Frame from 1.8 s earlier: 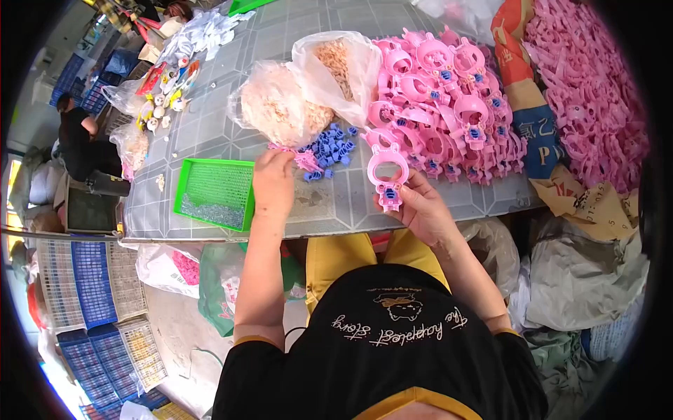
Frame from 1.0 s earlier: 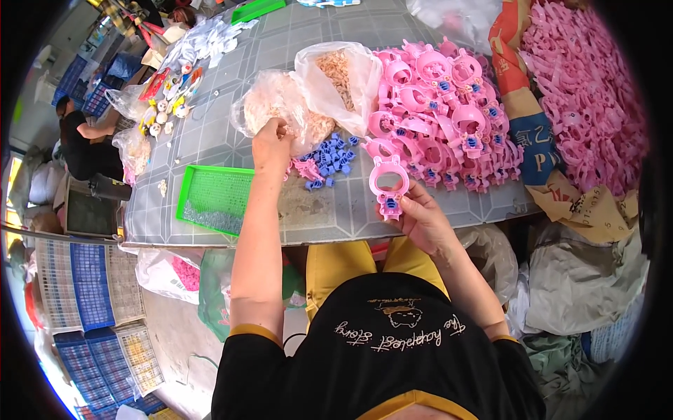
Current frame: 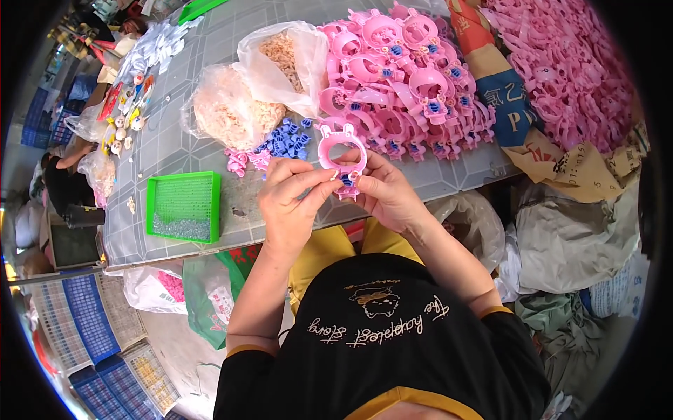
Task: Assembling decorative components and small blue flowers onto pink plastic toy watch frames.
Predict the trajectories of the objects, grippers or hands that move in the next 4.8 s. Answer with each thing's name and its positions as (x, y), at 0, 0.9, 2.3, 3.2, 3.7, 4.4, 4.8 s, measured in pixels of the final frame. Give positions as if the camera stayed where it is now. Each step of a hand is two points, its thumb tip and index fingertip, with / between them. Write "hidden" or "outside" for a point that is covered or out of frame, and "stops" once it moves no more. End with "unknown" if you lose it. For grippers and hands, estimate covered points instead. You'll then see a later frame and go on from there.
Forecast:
pink toy watch frame: (343, 156) (376, 157) (368, 175) (346, 237) (348, 238) (340, 191) (343, 206)
small pink plastic clip: hidden hidden hidden (232, 185) (232, 185) (240, 176) (340, 203)
left hand: (335, 187)/(330, 172) (316, 195)/(313, 185) (249, 173)/(245, 173) (327, 208)/(329, 195) (332, 210)/(330, 200) (241, 179)/(239, 174) (331, 208)/(339, 189)
right hand: (356, 177)/(343, 154) (364, 178)/(367, 165) (354, 200)/(360, 170) (355, 236)/(346, 223) (355, 235)/(345, 221) (351, 202)/(341, 174) (359, 222)/(345, 214)

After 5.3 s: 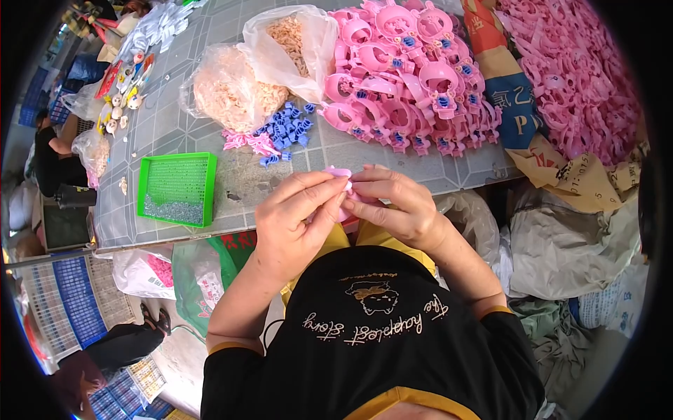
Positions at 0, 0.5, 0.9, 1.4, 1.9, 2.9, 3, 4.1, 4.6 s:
pink toy watch frame: (343, 193) (341, 181) (398, 70) (413, 70) (434, 73) stops
left hand: (335, 195)/(343, 178) (337, 191)/(345, 177) (300, 161)/(291, 140) (311, 184)/(312, 175) (330, 188)/(331, 182) (332, 153)/(328, 139) (333, 148)/(324, 133) (205, 163)/(200, 154) (265, 167)/(259, 153)
right hand: (362, 218)/(346, 203) (363, 211)/(349, 195) (433, 85)/(439, 69) (447, 75)/(458, 53) (568, 85)/(568, 91) (352, 156)/(338, 138) (357, 160)/(338, 139) (362, 153)/(347, 131) (358, 163)/(343, 137)

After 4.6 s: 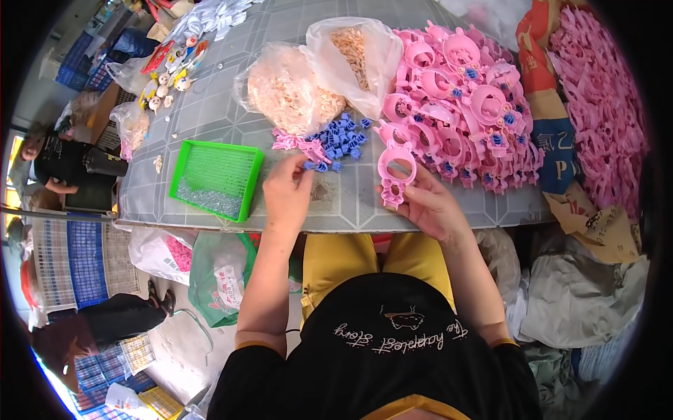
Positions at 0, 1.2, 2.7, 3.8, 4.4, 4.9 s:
pink toy watch frame: (396, 171) (385, 171) (377, 170) stops
small blue plastic flower: (309, 165) (380, 192) (379, 191) stops
left hand: (310, 173)/(306, 159) (356, 182)/(341, 169) (292, 106)/(290, 99) (361, 187)/(368, 166) (364, 185)/(366, 177) (361, 139)/(362, 128)
right hand: (406, 186)/(394, 157) (390, 190)/(383, 156) (391, 184)/(377, 155) (386, 185)/(379, 150) (387, 182)/(378, 152) (388, 179)/(377, 152)

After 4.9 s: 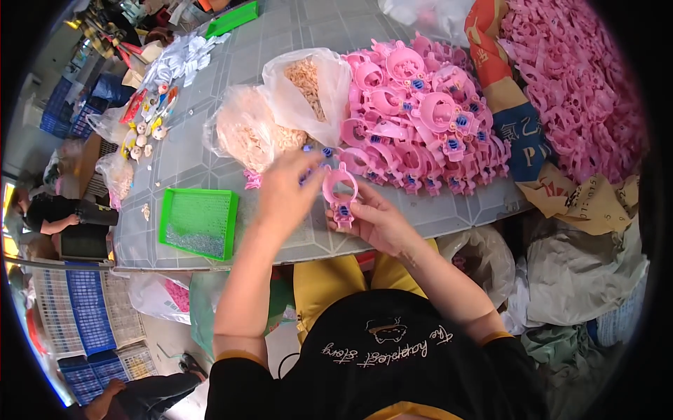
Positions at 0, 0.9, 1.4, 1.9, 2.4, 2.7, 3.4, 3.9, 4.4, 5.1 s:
pink toy watch frame: (340, 192) (336, 192) (333, 197) (335, 197) (342, 206) (331, 196) (361, 211) (349, 270) (346, 270) (352, 211)
small blue plastic flower: (343, 212) (341, 211) (341, 213) (344, 212) (350, 214) (343, 215) (368, 222) hidden hidden (367, 224)
small pink plastic clip: (275, 202) (275, 202) (275, 202) (275, 202) (275, 202) (273, 200) (269, 197) (348, 232) (349, 237) (340, 220)
small tan rubber band: hidden (316, 119) (343, 200) (344, 199) (348, 201) (348, 204) hidden hidden hidden hidden
left hand: (319, 170)/(318, 159) (310, 126)/(310, 115) (330, 202)/(332, 195) (330, 202)/(335, 196) (333, 211)/(343, 202) (302, 202)/(310, 188) (269, 199)/(268, 197) (336, 238)/(338, 225) (344, 243)/(345, 230) (278, 192)/(277, 183)
right hand: (351, 203)/(340, 177) (351, 205)/(335, 181) (355, 201)/(335, 192) (359, 198)/(336, 193) (364, 196)/(338, 196) (357, 200)/(338, 196) (358, 228)/(364, 205) (367, 262)/(366, 256) (360, 264)/(356, 255) (369, 222)/(362, 198)

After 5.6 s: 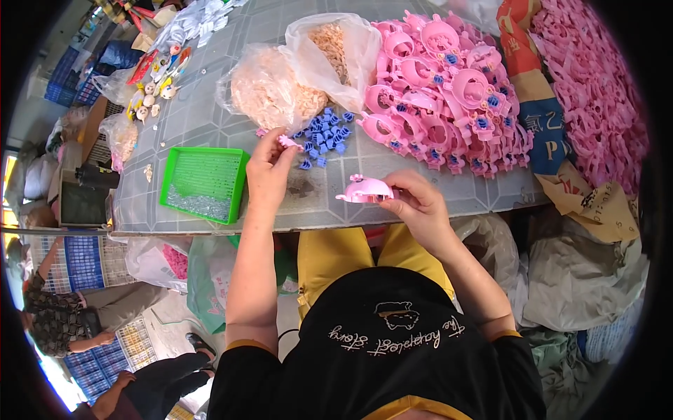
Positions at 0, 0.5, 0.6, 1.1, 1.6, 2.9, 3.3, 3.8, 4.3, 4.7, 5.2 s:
pink toy watch frame: (367, 190) (365, 189) (358, 195) (369, 202) (364, 199) (508, 73) stops
small pink plastic clip: (288, 142) (316, 152) (324, 161) (377, 198) (372, 198) hidden hidden hidden hidden hidden hidden
left hand: (291, 149)/(284, 133) (317, 154)/(310, 142) (328, 171)/(317, 161) (370, 203)/(372, 189) (366, 206)/(368, 195) (358, 200)/(358, 190) (364, 203)/(362, 196) (355, 195)/(354, 187) (357, 194)/(354, 188) (356, 193)/(353, 186) (374, 195)/(368, 186)
right hand: (381, 205)/(380, 184) (388, 196)/(382, 183) (385, 196)/(376, 186) (393, 226)/(376, 210) (386, 224)/(376, 211) (521, 93)/(529, 101) (569, 219)/(596, 222) (418, 386)/(418, 383) (399, 393)/(400, 387) (447, 376)/(462, 382) (468, 388)/(480, 406)

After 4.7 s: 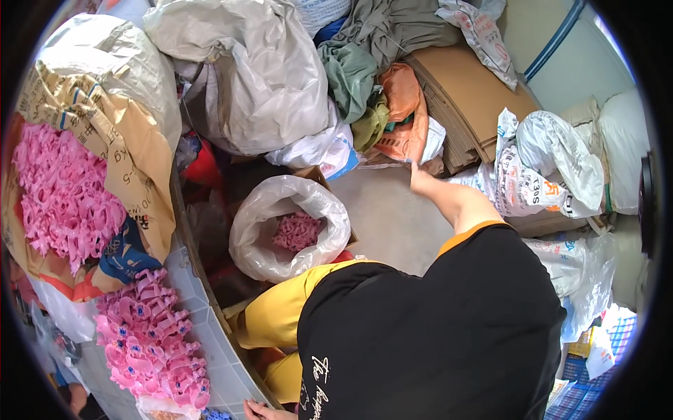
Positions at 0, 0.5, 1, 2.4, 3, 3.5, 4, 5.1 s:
left hand: (249, 403)/(247, 403) (244, 394)/(241, 394) (264, 398)/(257, 397) outside outside outside outside outside
right hand: (411, 183)/(412, 160) (416, 149)/(432, 119) (380, 193)/(387, 193) (232, 382)/(233, 384) (236, 386)/(236, 389) (228, 384)/(228, 386) (231, 382)/(230, 384) (232, 388)/(232, 390)

